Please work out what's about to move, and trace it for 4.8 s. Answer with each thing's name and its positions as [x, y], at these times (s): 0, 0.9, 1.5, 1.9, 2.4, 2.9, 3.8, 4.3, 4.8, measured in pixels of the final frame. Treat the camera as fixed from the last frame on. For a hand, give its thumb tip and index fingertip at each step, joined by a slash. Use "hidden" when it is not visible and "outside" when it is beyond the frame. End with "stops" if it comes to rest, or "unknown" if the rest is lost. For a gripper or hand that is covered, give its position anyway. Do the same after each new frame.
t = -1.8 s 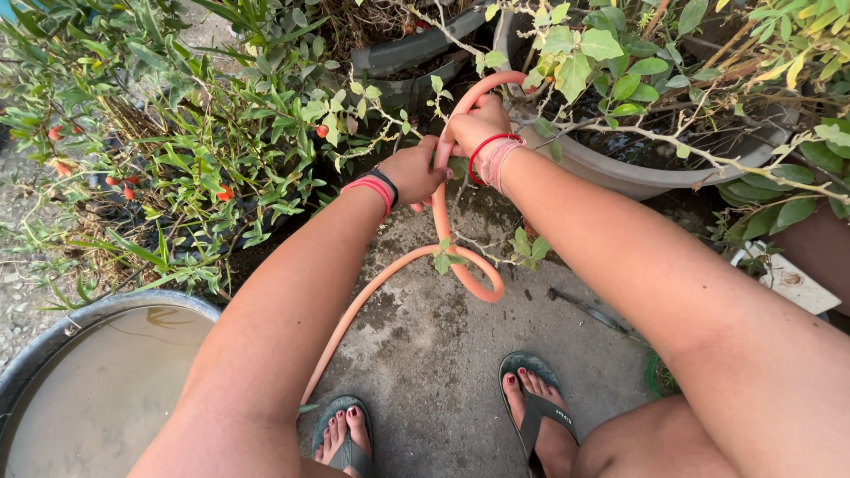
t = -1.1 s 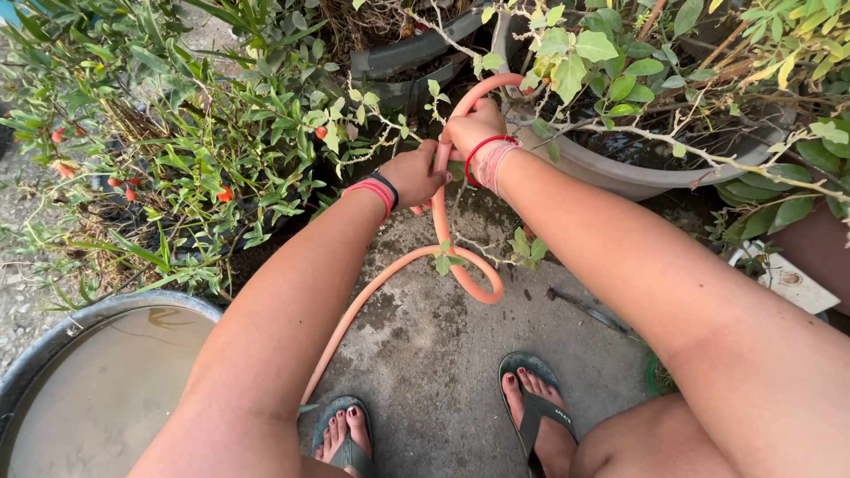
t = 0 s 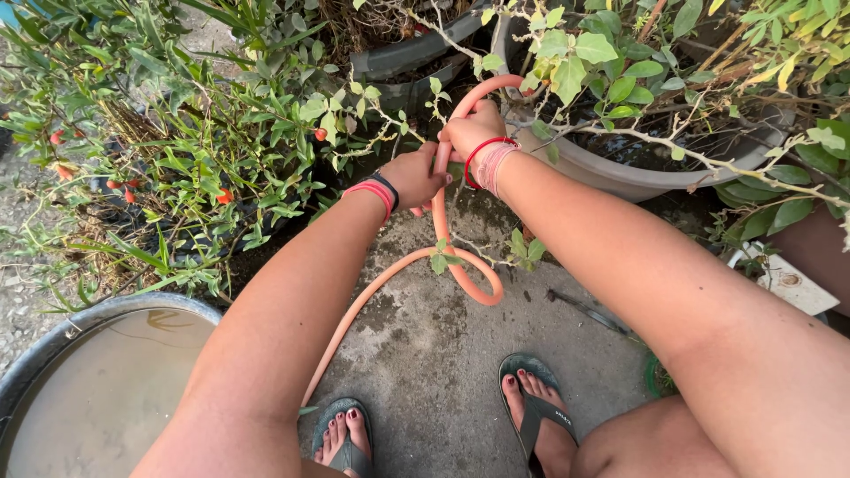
orange garden hose: [440, 219] [427, 223] [425, 205] [414, 195] [422, 197] stops
left hand: [450, 178]/[439, 155] [438, 176]/[424, 182] [435, 127]/[434, 111] [414, 121]/[417, 104] [410, 127]/[414, 101] [414, 128]/[415, 103] [409, 134]/[410, 107] [411, 134]/[412, 112] [414, 129]/[415, 112]
right hand: [445, 135]/[458, 110] [434, 140]/[432, 143] [427, 112]/[419, 126] [411, 103]/[412, 112] [415, 96]/[415, 104] [418, 95]/[421, 103] [411, 97]/[416, 106] [412, 99]/[425, 101] [422, 102]/[434, 83]

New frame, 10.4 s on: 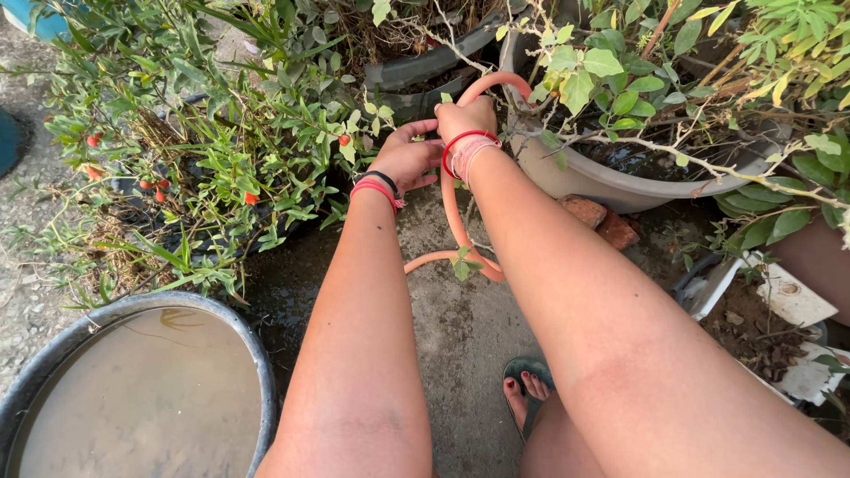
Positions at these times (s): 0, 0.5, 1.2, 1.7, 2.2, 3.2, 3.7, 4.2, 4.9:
right hand: [442, 107]/[460, 109] [440, 107]/[461, 107] [440, 108]/[461, 109] [433, 116]/[442, 120] [432, 119]/[465, 113] [426, 121]/[466, 126] [449, 128]/[457, 118] [447, 130]/[454, 124] [447, 124]/[453, 129]

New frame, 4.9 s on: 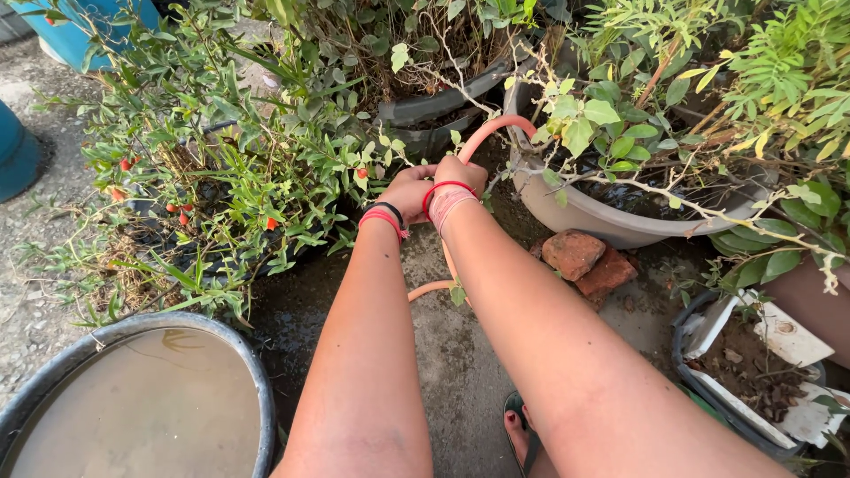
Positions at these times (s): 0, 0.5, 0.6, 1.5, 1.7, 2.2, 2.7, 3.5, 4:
left hand: [447, 187]/[445, 171] [444, 182]/[441, 175] [445, 183]/[441, 176] [443, 183]/[442, 175] [431, 183]/[433, 173] [417, 146]/[413, 120] [434, 127]/[420, 93] [435, 129]/[440, 119] [429, 141]/[428, 137]
right hand: [450, 161]/[456, 166] [416, 162]/[457, 170] [416, 162]/[455, 168] [422, 162]/[461, 171] [423, 163]/[460, 168] [425, 132]/[435, 160] [439, 121]/[431, 150] [440, 126]/[434, 155] [434, 139]/[434, 155]

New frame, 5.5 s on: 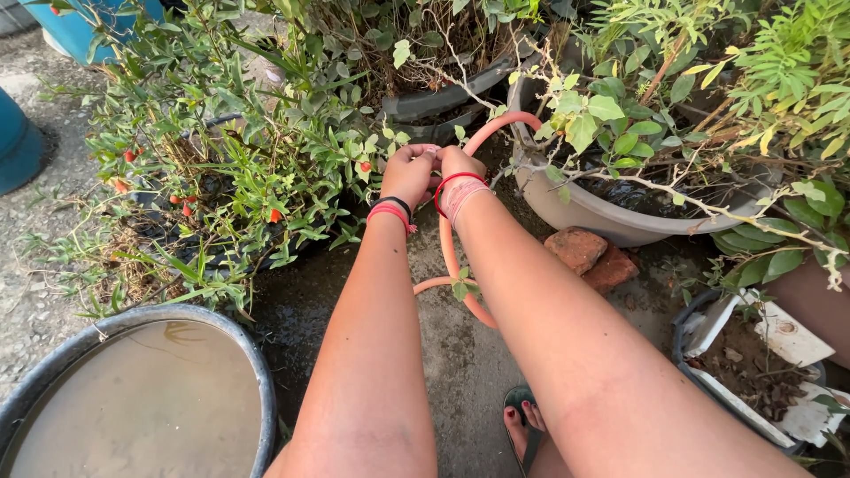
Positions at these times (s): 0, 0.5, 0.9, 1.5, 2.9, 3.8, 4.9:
left hand: [430, 151]/[436, 149] [432, 154]/[441, 152] [434, 152]/[443, 153] [436, 153]/[445, 154] [453, 172]/[454, 163] [454, 173]/[456, 166] [460, 178]/[457, 169]
right hand: [438, 154]/[434, 154] [441, 153]/[436, 155] [440, 154]/[436, 156] [445, 154]/[440, 157] [470, 160]/[465, 163] [459, 157]/[458, 166] [460, 155]/[462, 162]

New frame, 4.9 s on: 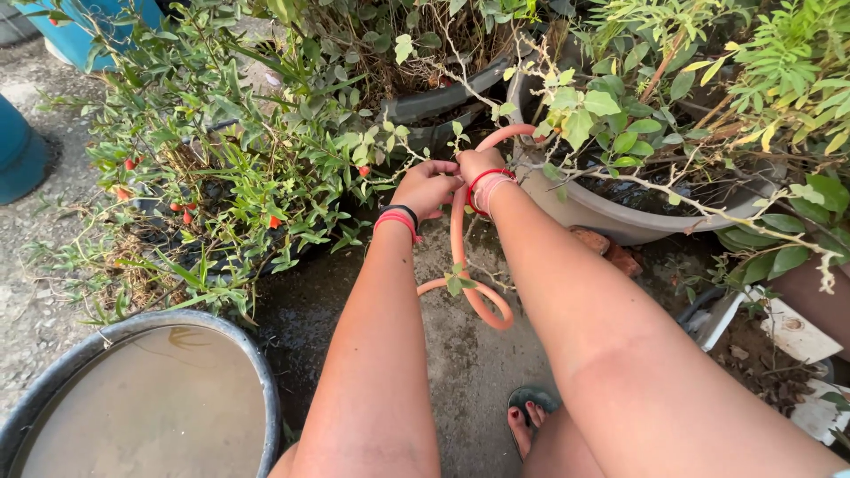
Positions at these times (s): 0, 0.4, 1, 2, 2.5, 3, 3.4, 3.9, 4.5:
orange garden hose: [457, 236] [465, 244] [506, 311] [467, 243] [462, 243] [463, 241] [461, 239] stops
left hand: [460, 179]/[456, 169] [565, 192]/[501, 175] [667, 284]/[598, 264] [473, 147]/[497, 150] [445, 121]/[462, 134] [448, 113]/[466, 120] [452, 123]/[462, 131] [448, 133]/[446, 130] [449, 136]/[452, 138]
right hand: [460, 155]/[462, 162] [460, 169]/[451, 177] [457, 216]/[463, 222] [469, 173]/[487, 160] [459, 156]/[459, 169] [460, 162]/[461, 173] [464, 158]/[468, 169] [474, 127]/[479, 140] [472, 126]/[484, 133]

